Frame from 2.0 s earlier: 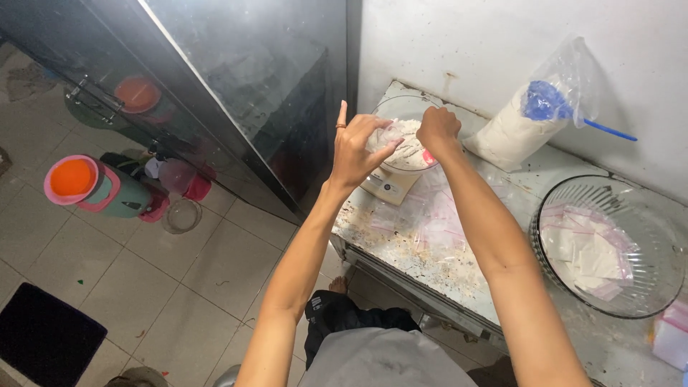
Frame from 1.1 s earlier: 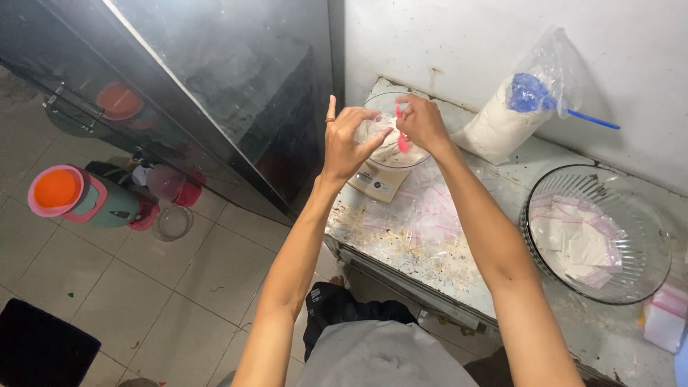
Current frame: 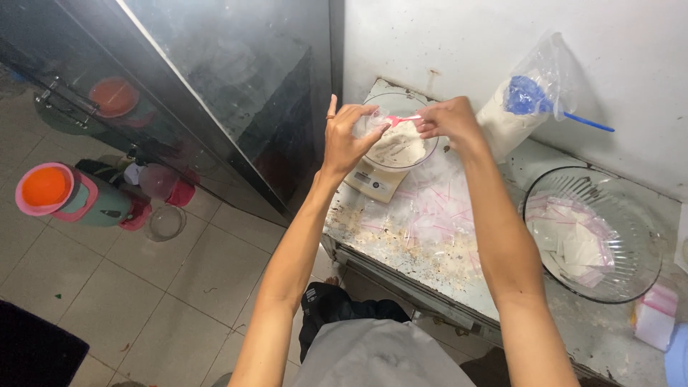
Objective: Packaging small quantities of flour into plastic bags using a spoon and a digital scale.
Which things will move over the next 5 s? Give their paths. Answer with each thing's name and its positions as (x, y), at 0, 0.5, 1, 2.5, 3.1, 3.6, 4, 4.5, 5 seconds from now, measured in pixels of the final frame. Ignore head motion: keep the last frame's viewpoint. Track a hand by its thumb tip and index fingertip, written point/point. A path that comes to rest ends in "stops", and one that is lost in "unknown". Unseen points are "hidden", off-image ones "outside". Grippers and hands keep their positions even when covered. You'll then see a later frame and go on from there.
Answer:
small pink plastic spoon: (406, 119) (443, 106) (421, 117) (438, 114) (429, 119) (446, 114) (420, 156) (418, 143) (418, 143)
small clear zip bag with flour: (372, 123) (396, 124) (396, 126) (379, 118) (400, 128) (391, 126) (392, 124) (409, 127) (422, 122)
left hand: (389, 126)/(379, 108) (414, 128)/(404, 109) (413, 127)/(406, 107) (398, 122)/(387, 101) (419, 132)/(410, 110) (408, 127)/(399, 106) (411, 128)/(402, 105) (420, 130)/(418, 106) (422, 134)/(418, 119)
right hand: (423, 115)/(419, 114) (469, 102)/(465, 100) (436, 112)/(427, 106) (461, 119)/(456, 115) (445, 118)/(434, 114) (464, 116)/(459, 113) (434, 148)/(435, 147) (424, 128)/(420, 120) (444, 109)/(436, 106)

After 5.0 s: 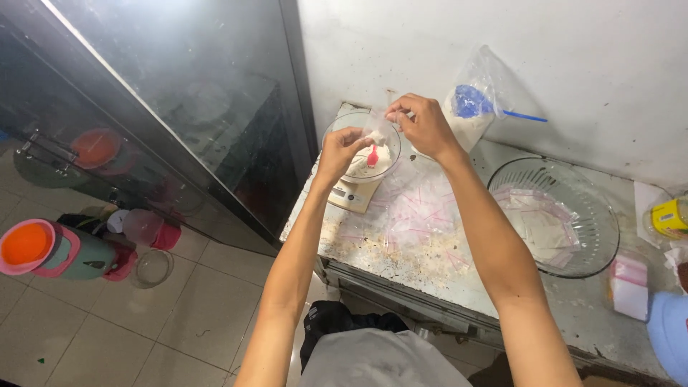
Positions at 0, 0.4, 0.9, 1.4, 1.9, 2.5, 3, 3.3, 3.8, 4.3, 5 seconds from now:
small clear zip bag with flour: (377, 129) (381, 136) (401, 132) (392, 134) (387, 129) (411, 136) (446, 137) (459, 139) (470, 139) stops
left hand: (379, 140)/(375, 128) (378, 122)/(379, 114) (397, 116)/(398, 111) (388, 119)/(388, 114) (360, 145)/(361, 140) (410, 120)/(418, 115) (435, 124)/(444, 123) (475, 166)/(477, 140) (491, 160)/(492, 153) (467, 144)/(473, 140) (466, 152)/(466, 137)
right hand: (394, 115)/(387, 114) (396, 122)/(388, 122) (414, 119)/(413, 116) (400, 120)/(399, 118) (399, 122)/(398, 118) (427, 118)/(424, 119) (448, 152)/(446, 158) (467, 156)/(458, 162) (483, 154)/(474, 158) (487, 158)/(479, 161) (480, 158)/(474, 167)

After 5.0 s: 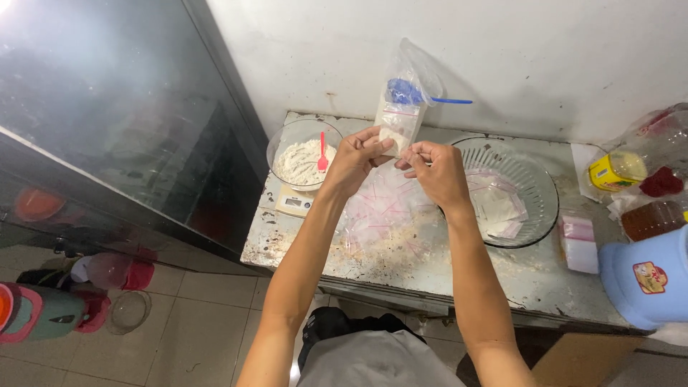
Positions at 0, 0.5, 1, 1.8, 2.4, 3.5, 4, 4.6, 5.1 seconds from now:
small clear zip bag with flour: (396, 133) (389, 137) (387, 138) (384, 135) (388, 140) (386, 150) (385, 149) (377, 142) (375, 147)
left hand: (393, 146)/(393, 131) (384, 144)/(384, 134) (381, 136)/(384, 129) (383, 148)/(384, 134) (386, 158)/(395, 140) (381, 171)/(382, 150) (397, 167)/(395, 150) (389, 158)/(388, 149) (397, 158)/(397, 149)
right hand: (403, 151)/(401, 160) (401, 156)/(399, 163) (375, 153)/(382, 142) (387, 152)/(390, 154) (372, 152)/(372, 152) (391, 146)/(388, 148) (394, 139)/(392, 141) (385, 158)/(380, 163) (390, 161)/(382, 171)

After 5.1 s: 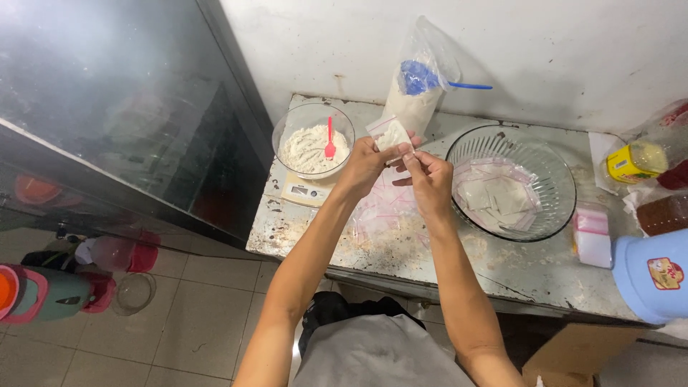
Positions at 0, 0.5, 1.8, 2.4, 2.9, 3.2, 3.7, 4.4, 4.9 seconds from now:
small clear zip bag with flour: (390, 137) (395, 139) (393, 142) (397, 142) (395, 145) (389, 145) (391, 149) (408, 163) (408, 162)
left hand: (414, 149)/(415, 139) (403, 135)/(405, 133) (410, 133)/(408, 123) (392, 123)/(410, 118) (385, 123)/(402, 126) (378, 136)/(387, 139) (378, 124)/(403, 129) (400, 136)/(427, 149) (403, 135)/(429, 150)
right hand: (406, 152)/(396, 162) (405, 156)/(397, 161) (402, 159)/(394, 161) (407, 155)/(398, 159) (399, 158)/(423, 132) (362, 183)/(393, 137) (411, 187)/(415, 170) (441, 180)/(419, 181) (396, 182)/(395, 186)

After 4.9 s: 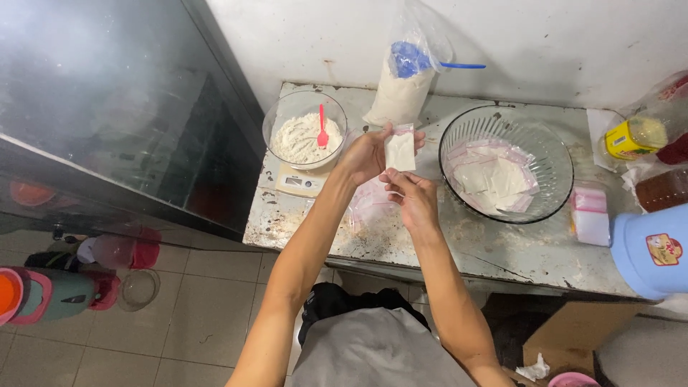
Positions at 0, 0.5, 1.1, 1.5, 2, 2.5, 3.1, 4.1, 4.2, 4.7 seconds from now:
small clear zip bag with flour: (400, 148) (401, 146) (448, 150) (469, 150) (476, 151) (474, 154) (476, 156) (484, 159) (483, 155) (479, 158)
left hand: (394, 120)/(421, 135) (392, 120)/(419, 126) (446, 119)/(456, 134) (473, 119)/(492, 131) (485, 166)/(489, 148) (464, 147)/(468, 139) (480, 142)/(486, 135) (414, 135)/(421, 125) (400, 141)/(406, 131) (342, 172)/(345, 160)
right hand: (388, 169)/(387, 173) (422, 170)/(410, 171) (463, 145)/(460, 149) (470, 161)/(469, 163) (481, 167)/(477, 172) (482, 167)/(477, 175) (480, 160)/(477, 168) (484, 158)/(489, 156) (484, 154)/(489, 150) (486, 139)/(482, 134)

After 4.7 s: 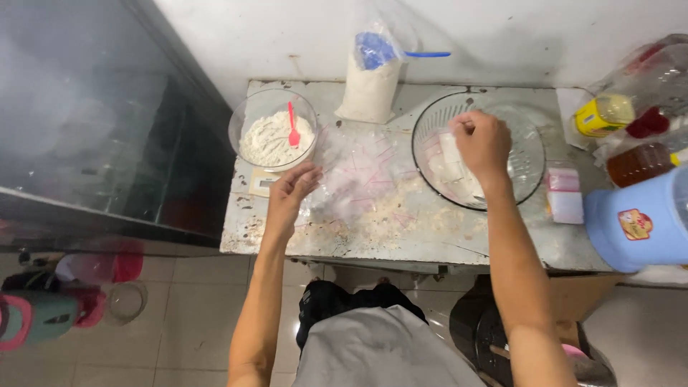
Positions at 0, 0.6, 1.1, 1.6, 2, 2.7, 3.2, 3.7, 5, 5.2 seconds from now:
small empty clear zip bag: hidden hidden (358, 174) (360, 180) (360, 182) (348, 203) (324, 198) (296, 183) (333, 146) (336, 145)
left hand: (311, 175)/(314, 161) (313, 206)/(316, 196) (334, 183)/(337, 172) (347, 171)/(352, 168) (343, 169)/(341, 161) (343, 187)/(341, 182) (316, 181)/(320, 178) (287, 171)/(292, 167) (330, 137)/(330, 129) (332, 136)/(332, 130)
right hand: (456, 128)/(452, 124) (367, 183)/(370, 182) (373, 163)/(373, 158) (365, 168)/(364, 160) (370, 174)/(369, 172) (344, 192)/(347, 189) (320, 187)/(323, 190) (299, 170)/(295, 167) (336, 140)/(333, 136) (339, 138)/(337, 136)

